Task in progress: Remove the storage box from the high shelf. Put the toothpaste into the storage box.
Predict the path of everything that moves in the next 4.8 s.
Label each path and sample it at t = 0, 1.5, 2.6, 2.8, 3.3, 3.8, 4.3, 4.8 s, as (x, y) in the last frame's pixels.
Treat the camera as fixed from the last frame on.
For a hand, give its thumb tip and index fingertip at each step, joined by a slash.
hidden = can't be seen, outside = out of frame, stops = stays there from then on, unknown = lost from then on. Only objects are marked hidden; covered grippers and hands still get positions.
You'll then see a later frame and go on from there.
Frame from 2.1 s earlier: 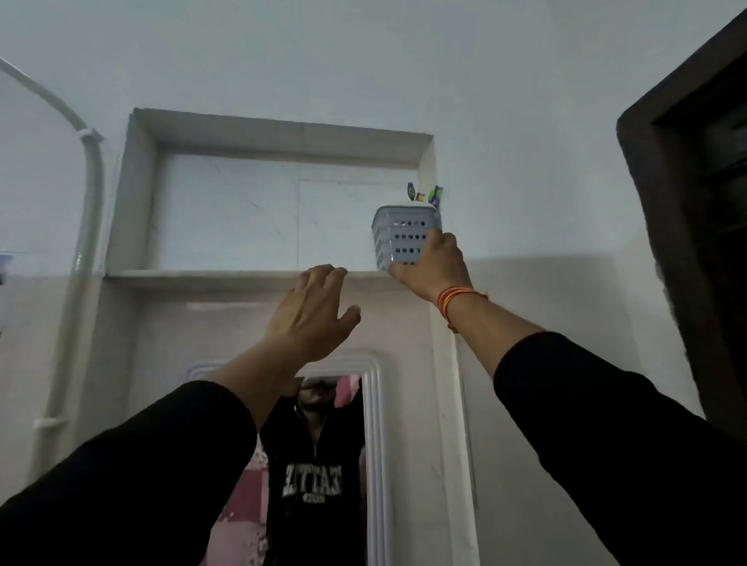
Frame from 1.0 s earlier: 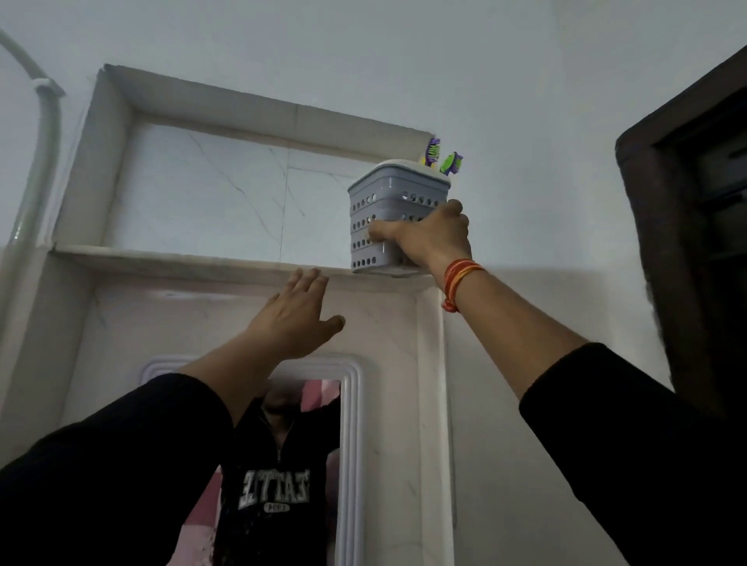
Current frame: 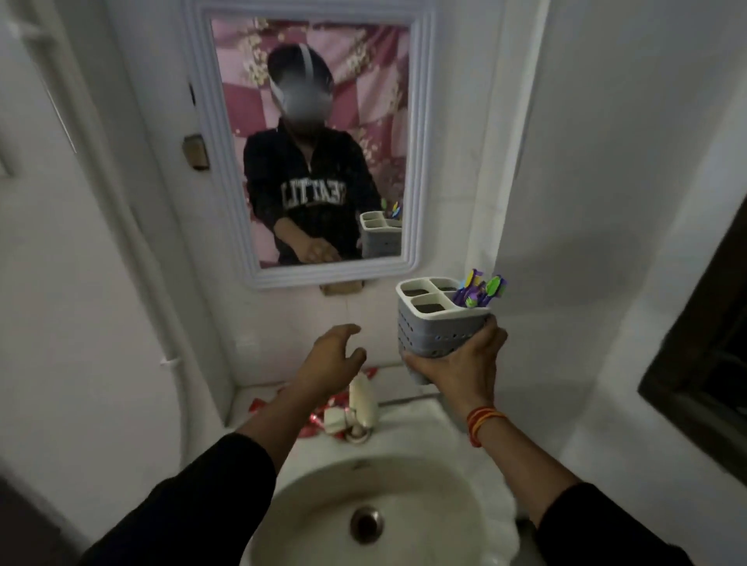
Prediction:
grey perforated storage box with toothbrushes: (441, 323) (408, 404) stops
large red Closeup toothpaste tube: hidden (340, 375) (340, 375) (338, 387) (362, 367) (410, 310) (425, 362) (420, 374)
red toothpaste tube with white cap: hidden hidden hidden hidden hidden (346, 347) (346, 347) (326, 365)
left hand: (363, 350)/(357, 330) (384, 336)/(386, 328) (351, 367)/(357, 366) (329, 402)/(334, 395) (348, 380)/(352, 368) (403, 316)/(402, 310) (424, 369)/(416, 366) (326, 377)/(315, 375)
right hand: (402, 358)/(478, 312) (409, 443)/(419, 425) (410, 446)/(422, 427) (407, 442)/(417, 422) (406, 443)/(415, 424) (409, 441)/(417, 415) (408, 445)/(418, 423) (410, 444)/(416, 428)

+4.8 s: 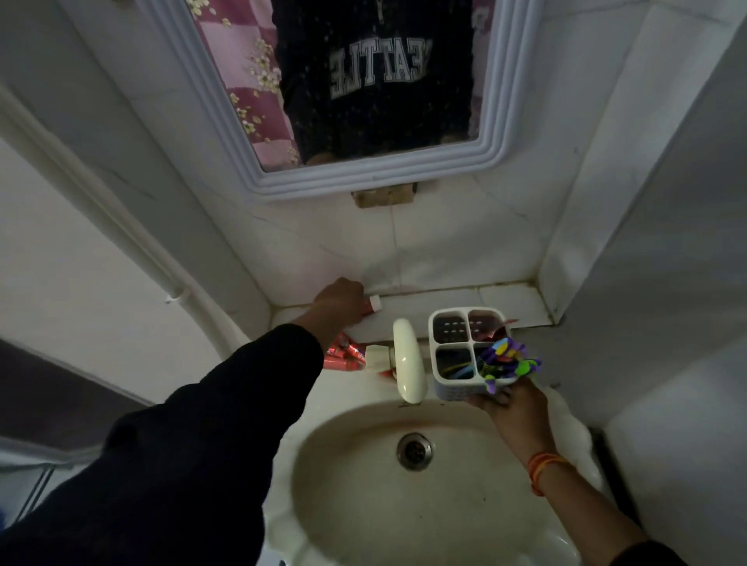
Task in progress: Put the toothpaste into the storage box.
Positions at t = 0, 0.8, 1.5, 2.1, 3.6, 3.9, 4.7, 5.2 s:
red toothpaste tube with white cap: (360, 308) (399, 283) (455, 336) (435, 326) (445, 338) (449, 341) (441, 340) (431, 334)
small red toothpaste tube: (349, 347) (349, 347) (349, 347) (351, 353) (445, 299) (444, 324) stops
left hand: (368, 308)/(356, 303) (398, 281)/(404, 259) (439, 323)/(448, 315) (364, 359)/(361, 327) (448, 267)/(460, 253) (448, 311)/(457, 298) (393, 303)/(399, 292) (353, 362)/(324, 342)

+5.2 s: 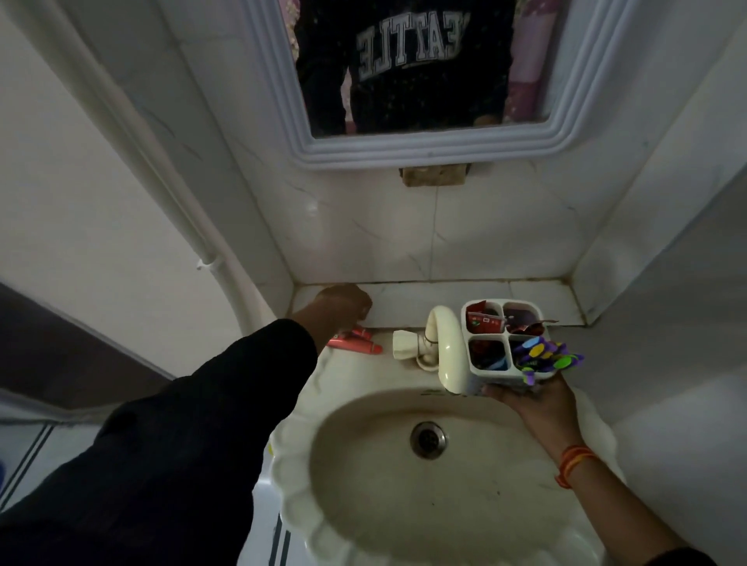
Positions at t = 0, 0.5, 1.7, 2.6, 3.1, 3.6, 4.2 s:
small red toothpaste tube: (358, 331) (390, 289) (485, 363) (478, 358) (481, 361) (483, 363) (487, 366)
small red toothpaste tube: (354, 345) (354, 345) (354, 345) (367, 338) (451, 270) (491, 350) (479, 349)
left hand: (379, 346)/(350, 323) (388, 301)/(395, 282) (506, 316)/(489, 309) (362, 354)/(365, 328) (452, 254)/(454, 234) (494, 328)/(491, 322) (512, 289)/(472, 307)

